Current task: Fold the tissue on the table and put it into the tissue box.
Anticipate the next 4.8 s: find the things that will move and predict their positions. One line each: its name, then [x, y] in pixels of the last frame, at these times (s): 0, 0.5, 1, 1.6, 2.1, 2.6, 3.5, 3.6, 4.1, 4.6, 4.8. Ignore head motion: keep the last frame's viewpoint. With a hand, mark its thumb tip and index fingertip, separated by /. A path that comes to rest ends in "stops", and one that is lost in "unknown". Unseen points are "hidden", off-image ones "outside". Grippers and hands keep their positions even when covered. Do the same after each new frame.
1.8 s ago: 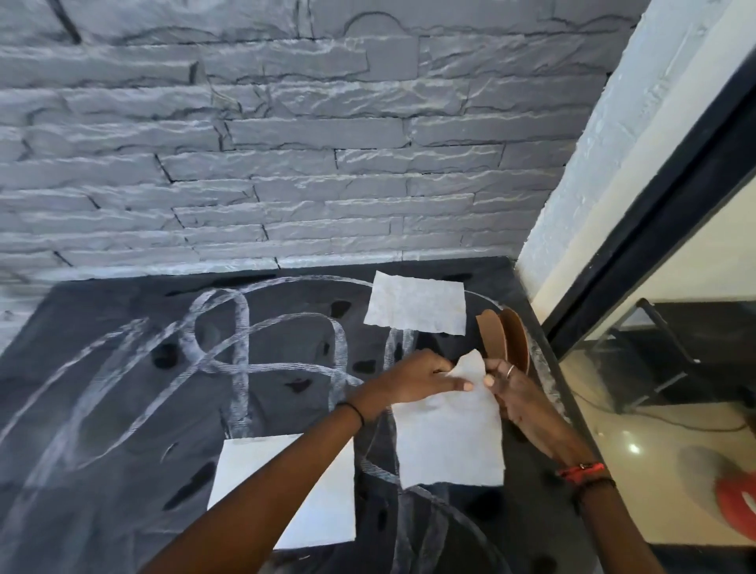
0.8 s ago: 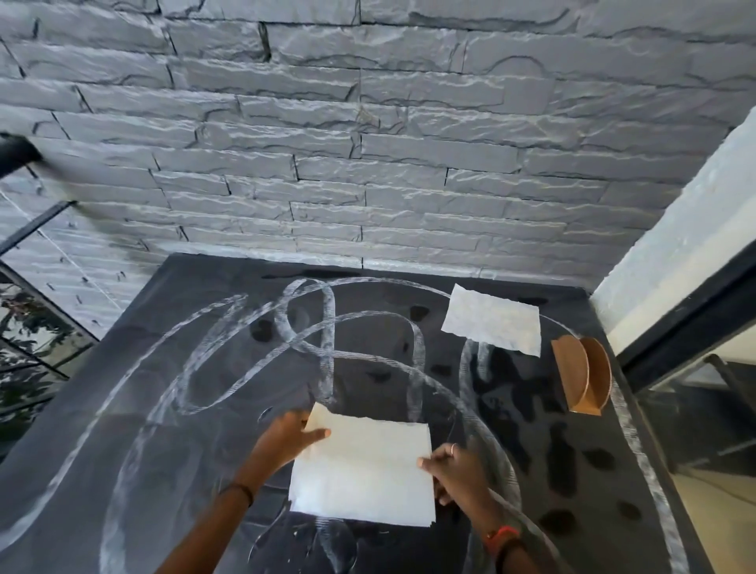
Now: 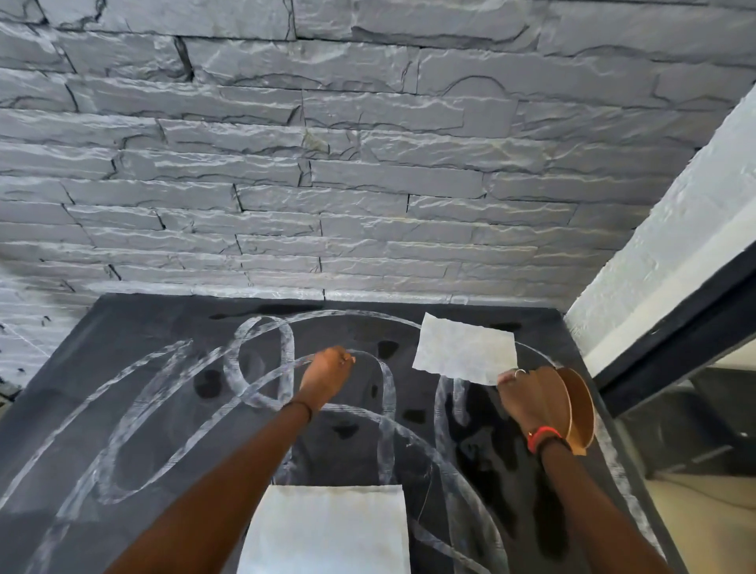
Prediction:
white tissue sheet: [465, 350] [469, 351] [468, 345] [398, 368] [330, 535] [328, 555] hidden hidden hidden hidden hidden
stack of white tissues: [341, 547] [341, 547] [341, 547] [341, 547] [341, 547] [341, 547] [335, 543] [337, 544] [371, 536] [376, 543] [377, 539]
left hand: [349, 359]/[350, 366] [425, 351]/[409, 348] [423, 344]/[422, 345] [349, 372]/[358, 356] [260, 547]/[277, 511] [251, 562]/[234, 542] [288, 542]/[278, 541] [293, 542]/[279, 550] outside/[411, 568] [330, 550]/[325, 537] [357, 546]/[332, 534]

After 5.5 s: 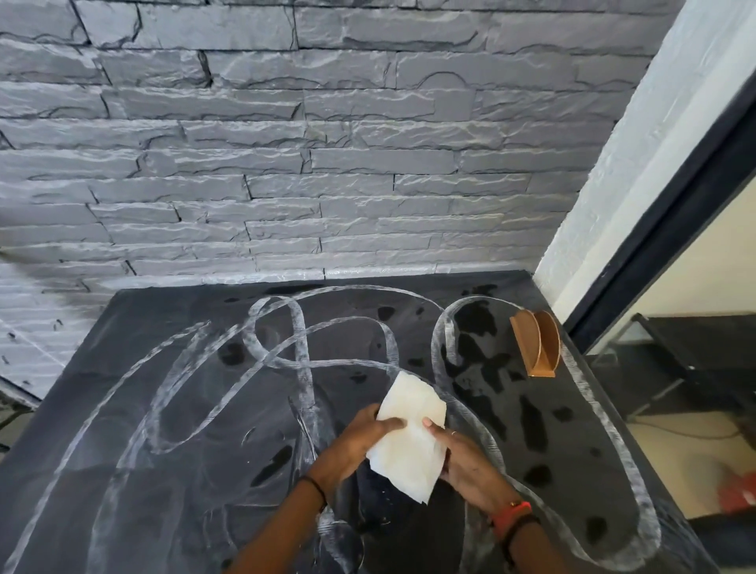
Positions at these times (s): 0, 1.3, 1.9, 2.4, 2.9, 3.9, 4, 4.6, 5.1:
stack of white tissues: [410, 437] [565, 330] [560, 337] [553, 340] [524, 341] [231, 566] outside outside outside
brown wooden tissue holder: [535, 342] [535, 342] [537, 343] [534, 346] [505, 350] outside outside outside outside
left hand: [407, 422]/[402, 414] [528, 331]/[525, 330] [528, 333]/[529, 333] [534, 344]/[529, 336] [500, 349]/[497, 337] outside/[203, 549] outside outside outside
right hand: [421, 426]/[413, 426] [567, 321]/[576, 303] [552, 318]/[558, 312] [564, 337]/[555, 333] [531, 338]/[523, 335] [243, 541]/[229, 558] outside outside outside

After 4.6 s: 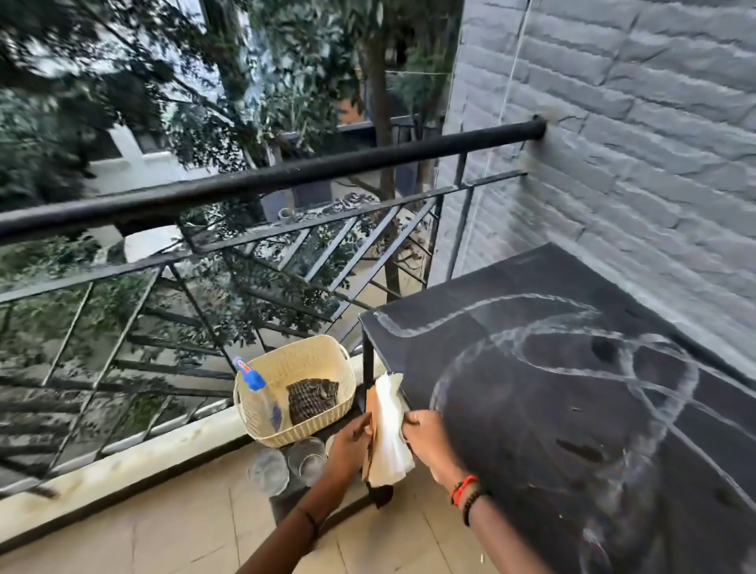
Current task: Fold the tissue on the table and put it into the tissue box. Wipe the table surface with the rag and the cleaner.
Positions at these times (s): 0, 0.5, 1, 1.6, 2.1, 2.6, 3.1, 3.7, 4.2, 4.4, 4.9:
stack of white tissues: [390, 431] [380, 424] [372, 416] [362, 413] [361, 418] [362, 415] [353, 418] stops
brown wooden tissue holder: [372, 428] [369, 423] [363, 416] [354, 419] [353, 423] [352, 421] [348, 410] hidden hidden hidden hidden
clear spray bottle with blue nozzle: [260, 400] [260, 400] [260, 400] [260, 400] [260, 400] [260, 400] [260, 400] [260, 400] [263, 401] [260, 398] [263, 382]
left hand: [370, 433]/[377, 417] [363, 429]/[373, 417] [358, 426]/[373, 415] [346, 417]/[356, 403] [346, 416]/[354, 408] [345, 414]/[354, 409] [320, 415]/[328, 411] [280, 397]/[238, 381] [270, 375]/[259, 365] [266, 371]/[259, 367] [265, 350]/[256, 343]
right hand: [403, 431]/[398, 444] [394, 420]/[391, 430] [383, 416]/[380, 423] [373, 413]/[368, 420] [364, 413]/[364, 416] [375, 406]/[373, 411] [360, 401]/[363, 407] [309, 386]/[324, 370] [305, 400]/[319, 377] [311, 401]/[320, 379] [298, 395]/[306, 386]

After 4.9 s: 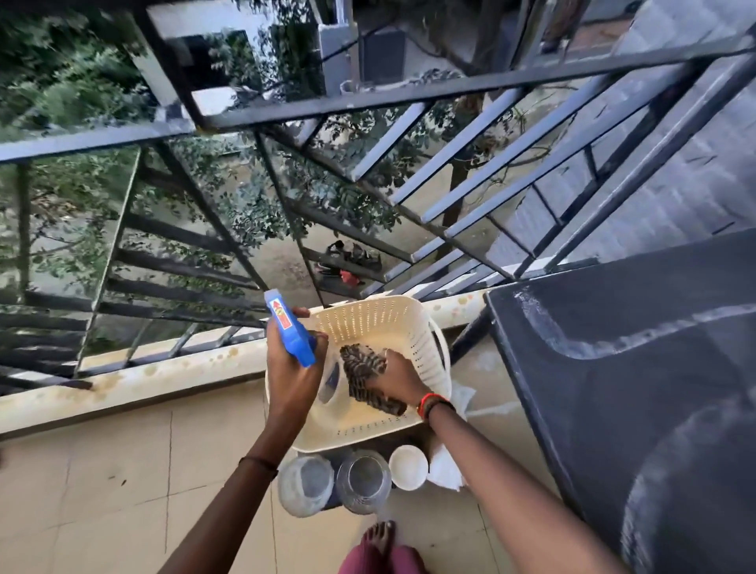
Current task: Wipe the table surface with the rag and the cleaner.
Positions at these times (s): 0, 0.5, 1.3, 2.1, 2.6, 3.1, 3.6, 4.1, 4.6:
clear spray bottle with blue nozzle: [313, 367] [360, 335] outside outside outside outside outside [649, 491] [551, 558]
dark checkered rag: [371, 379] [456, 388] outside outside outside outside outside outside outside
left hand: [321, 334]/[307, 314] [392, 290]/[398, 258] outside outside outside outside outside outside outside/[676, 562]
right hand: [361, 382]/[372, 365] [472, 388]/[462, 373] outside outside outside outside outside outside outside

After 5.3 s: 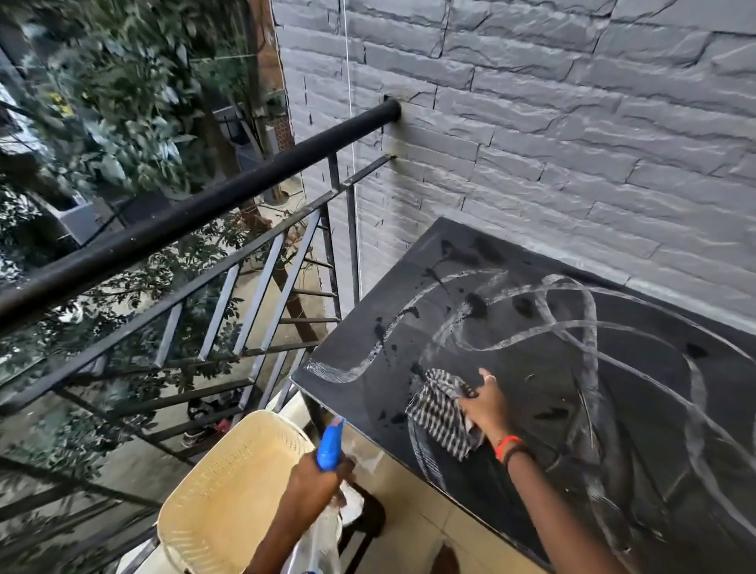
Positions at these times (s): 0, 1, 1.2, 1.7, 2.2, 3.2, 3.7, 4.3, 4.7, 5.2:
clear spray bottle with blue nozzle: [319, 527] [300, 462] [296, 451] [293, 413] [297, 375] [343, 350] [362, 334] [371, 319] [369, 308] [352, 296]
dark checkered rag: [445, 412] [421, 392] [371, 375] [392, 338] [364, 395] [466, 327] [434, 336] [438, 291] [468, 325] [397, 286]
left hand: [348, 468]/[345, 476] [319, 384]/[316, 390] [310, 372]/[308, 383] [298, 341]/[296, 347] [301, 319]/[302, 327] [351, 297]/[350, 308] [371, 276]/[370, 281] [384, 260]/[381, 266] [380, 249]/[377, 255] [363, 242]/[362, 247]
right hand: [450, 403]/[473, 384] [411, 416]/[397, 396] [364, 395]/[344, 372] [388, 361]/[370, 343] [365, 423]/[347, 410] [470, 354]/[449, 328] [441, 357]/[418, 344] [434, 304]/[417, 287] [471, 353]/[451, 325] [402, 297]/[379, 281]

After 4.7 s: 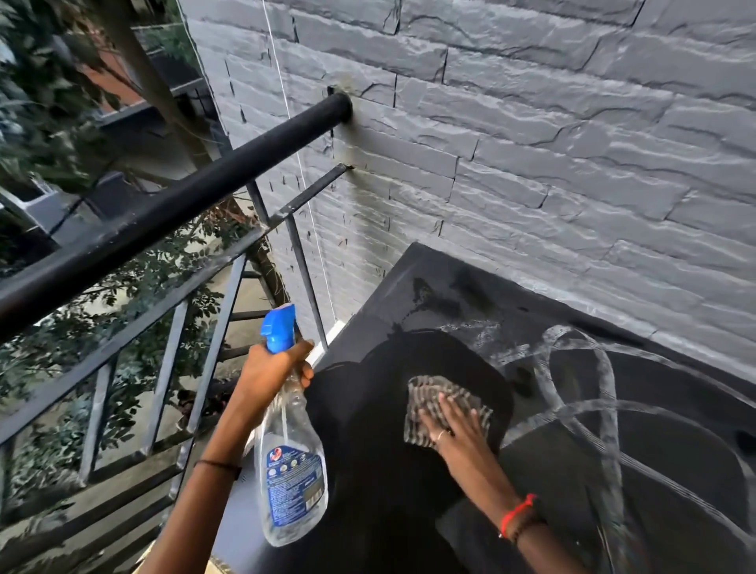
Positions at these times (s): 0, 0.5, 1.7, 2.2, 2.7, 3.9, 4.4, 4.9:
clear spray bottle with blue nozzle: [289, 445] [263, 429] [320, 366] [328, 359] [333, 343] [343, 336] [334, 352] [345, 370]
dark checkered rag: [446, 413] [351, 362] [470, 340] [417, 287] [469, 292] [403, 278] [452, 269] [435, 405]
left hand: [310, 342]/[306, 350] [286, 330]/[284, 338] [341, 286]/[336, 293] [349, 281]/[344, 286] [357, 273]/[351, 281] [364, 275]/[357, 282] [357, 290]/[349, 299] [366, 296]/[358, 304]
right hand: [450, 455]/[423, 413] [357, 378]/[326, 355] [469, 362]/[450, 331] [412, 294]/[397, 276] [468, 301]/[453, 276] [389, 288]/[386, 269] [436, 280]/[441, 261] [416, 434]/[412, 403]

